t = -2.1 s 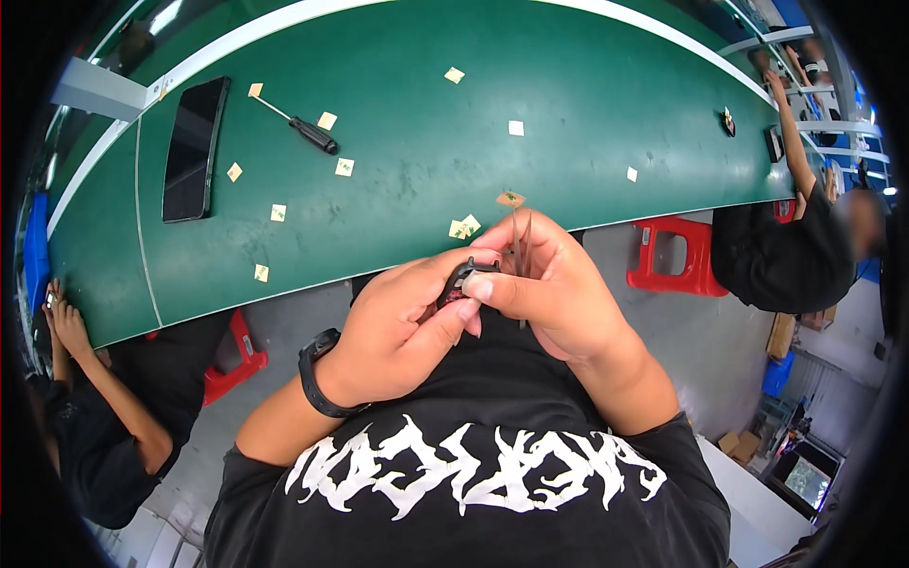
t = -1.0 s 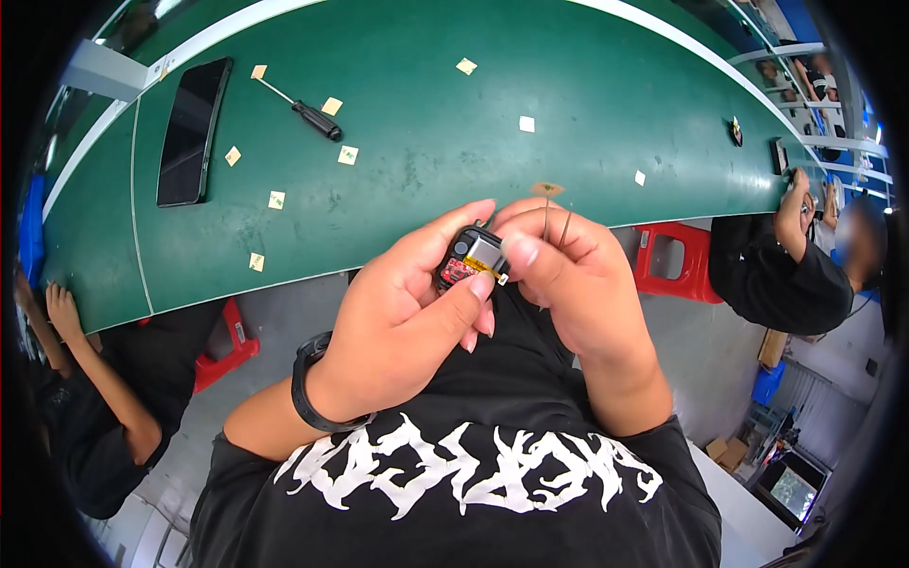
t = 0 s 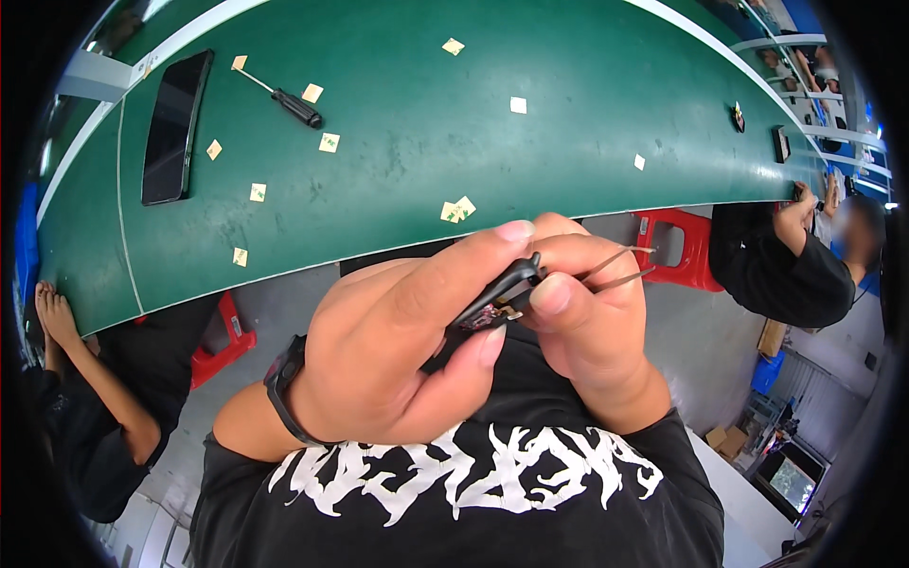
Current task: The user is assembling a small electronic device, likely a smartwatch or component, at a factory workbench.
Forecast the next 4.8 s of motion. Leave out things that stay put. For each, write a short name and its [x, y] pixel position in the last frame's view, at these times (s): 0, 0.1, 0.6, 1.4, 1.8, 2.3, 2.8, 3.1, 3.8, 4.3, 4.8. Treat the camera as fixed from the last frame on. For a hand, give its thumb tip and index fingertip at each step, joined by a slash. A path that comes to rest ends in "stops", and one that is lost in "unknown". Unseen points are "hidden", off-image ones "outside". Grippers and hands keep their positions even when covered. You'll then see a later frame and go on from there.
metal tweezers: [614, 273] [600, 274] [503, 204] hidden hidden [534, 209] [485, 274] [481, 278] [460, 270] [517, 266] [525, 260]
black smartwatch case with battery: [498, 295] [488, 285] [275, 213] hidden hidden hidden hidden hidden hidden hidden hidden
black smartwatch case with battery: [737, 116] [737, 116] [737, 116] [726, 115] [653, 86] [423, 178] [435, 286] [480, 289] [430, 287] [453, 251] [450, 246]
small square adhesive backing paper: [645, 250] [629, 252] [463, 205] [661, 142] stops
small square adhesive backing paper: hidden hidden hidden hidden hidden hidden [434, 268] [435, 267] [436, 266] [477, 258] [502, 248]
left hand: [470, 332]/[506, 223] [464, 318]/[498, 223] [256, 243]/[248, 193] [94, 264]/[87, 267] [354, 245]/[342, 178] [434, 251]/[416, 140] [389, 257]/[460, 239] [424, 276]/[469, 243] [359, 229]/[456, 240] [407, 237]/[457, 212] [443, 264]/[459, 195]
right hand: [538, 297]/[511, 271] [524, 299]/[499, 275] [518, 215]/[501, 244] [725, 113]/[734, 131] [651, 103]/[646, 97] [519, 243]/[529, 207] [512, 279]/[528, 267] [512, 281]/[519, 268] [478, 286]/[492, 269] [482, 271]/[478, 231] [484, 261]/[483, 244]

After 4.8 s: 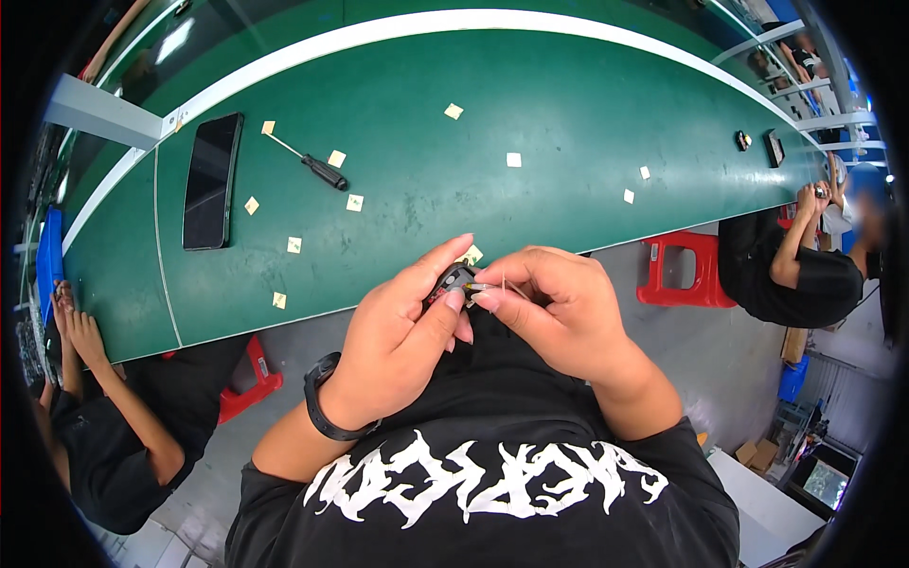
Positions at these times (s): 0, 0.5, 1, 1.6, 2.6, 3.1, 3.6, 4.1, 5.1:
metal tweezers: [523, 294] [527, 298] [521, 306] hidden hidden [529, 286] [551, 320] [574, 336] hidden
black smartwatch case with battery: [453, 285] [457, 286] [458, 293] [442, 301] [411, 291] [457, 292] [469, 318] [482, 331] [456, 288]
small square adhesive backing paper: [503, 285] [506, 290] [497, 301] hidden hidden hidden [560, 305] [593, 321] [544, 279]
left hand: [455, 301]/[466, 243] [454, 299]/[471, 245] [452, 309]/[477, 256] [451, 320]/[474, 275] [434, 288]/[429, 266] [457, 310]/[455, 283] [450, 336]/[465, 298] [440, 351]/[476, 297] [459, 296]/[461, 269]
right hand: [489, 297]/[487, 283] [492, 307]/[490, 289] [486, 306]/[478, 293] [447, 301]/[455, 254] [439, 282]/[428, 286] [488, 299]/[489, 291] [513, 320]/[497, 309] [526, 340]/[514, 323] [507, 322]/[491, 297]

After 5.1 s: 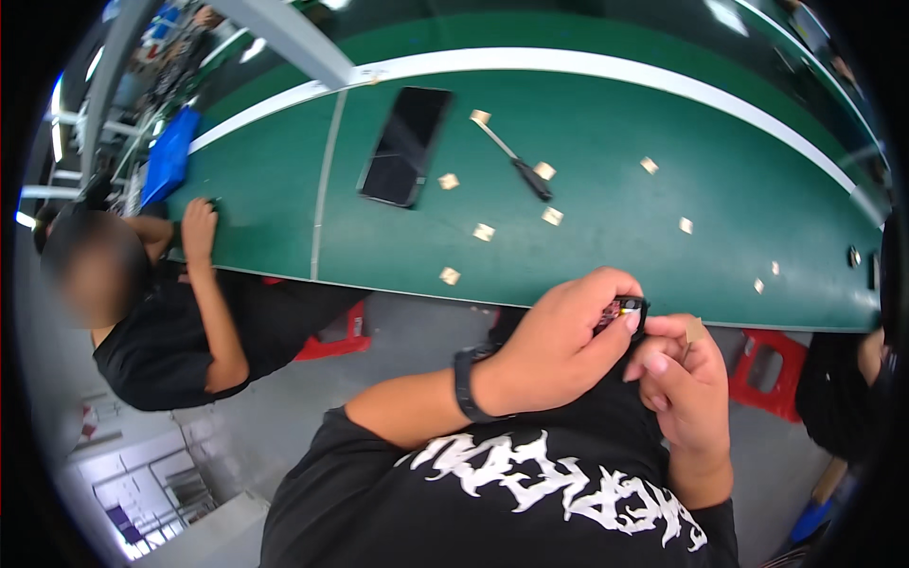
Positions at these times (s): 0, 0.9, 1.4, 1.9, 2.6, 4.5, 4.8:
metal tweezers: hidden hidden hidden hidden hidden [638, 349] [657, 346]
black smartwatch case with battery: [623, 315] [276, 171] [273, 154] [273, 154] hidden hidden hidden
black smartwatch case with battery: [854, 257] [854, 257] [863, 267] [788, 211] [613, 300] [624, 311] [628, 316]
left hand: [626, 323]/[634, 300] [268, 151]/[256, 158] [599, 334]/[598, 329] [655, 331]/[677, 277] [594, 312]/[612, 281] [612, 321]/[633, 296] [610, 320]/[633, 303]
right hand: [654, 356]/[648, 332] [758, 284]/[750, 282] [852, 259]/[855, 260] [819, 260]/[825, 234] [641, 329]/[657, 328] [628, 341]/[637, 324] [628, 340]/[638, 328]

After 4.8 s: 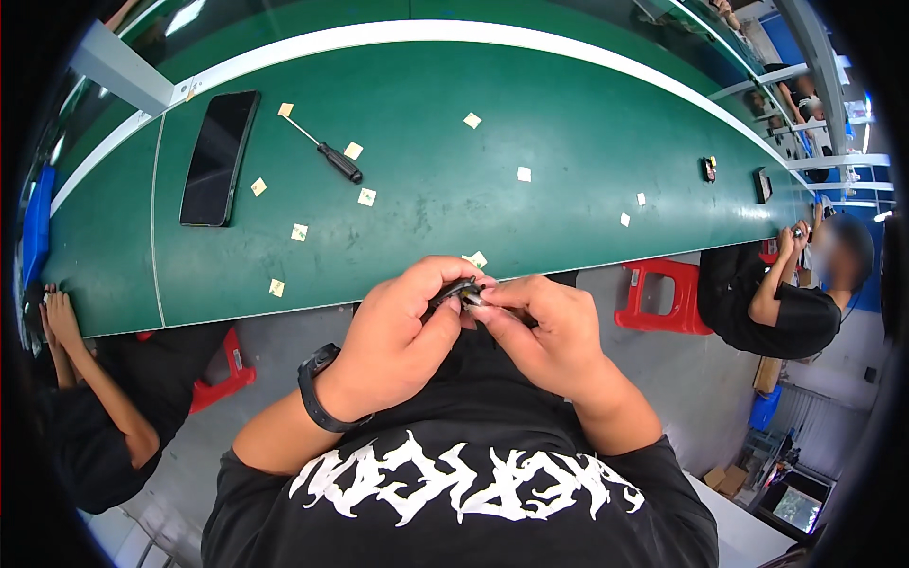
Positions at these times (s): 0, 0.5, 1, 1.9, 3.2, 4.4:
metal tweezers: [517, 312] [520, 302] [510, 282] hidden hidden [473, 291]
black smartwatch case with battery: [460, 294] [460, 291] [460, 301] [466, 282] [104, 263] hidden
black smartwatch case with battery: [709, 169] [709, 169] [709, 169] [709, 169] [553, 236] [446, 249]
left hand: [454, 298]/[478, 274] [454, 305]/[479, 264] [459, 317]/[469, 271] [449, 306]/[474, 285] [412, 234]/[432, 202] [425, 250]/[438, 217]
right hand: [483, 314]/[489, 300] [476, 305]/[488, 296] [471, 292]/[478, 270] [574, 254]/[574, 236] [537, 280]/[567, 224] [483, 308]/[487, 294]

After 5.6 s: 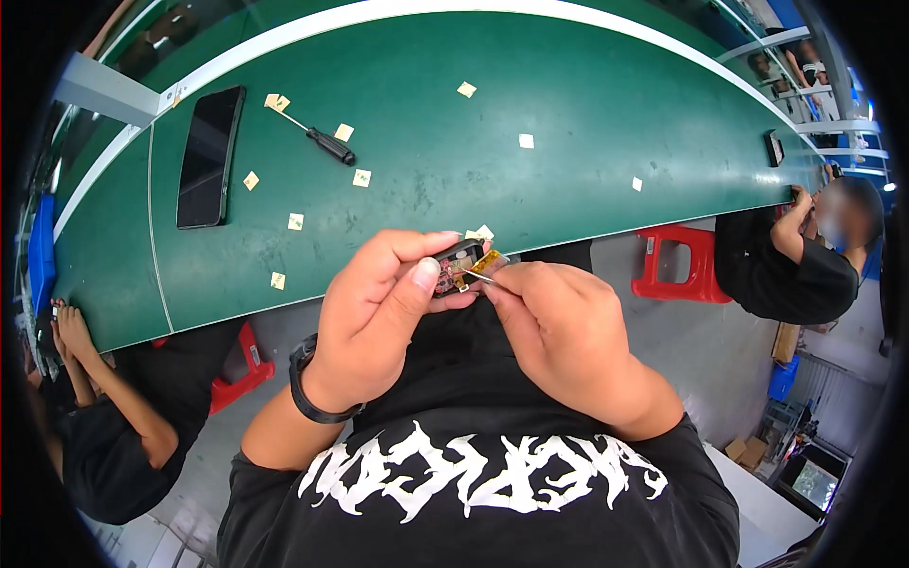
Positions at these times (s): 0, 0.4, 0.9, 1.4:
metal tweezers: [486, 280] [518, 252] [519, 303] [521, 300]
small square adhesive backing paper: [462, 266] [531, 236] [495, 307] [487, 296]
left hand: [422, 265]/[452, 235] [425, 253]/[449, 223] [451, 281]/[446, 247] [457, 280]/[452, 256]
right hand: [501, 293]/[503, 279] [524, 261]/[536, 255] [495, 301]/[489, 282] [488, 297]/[493, 278]

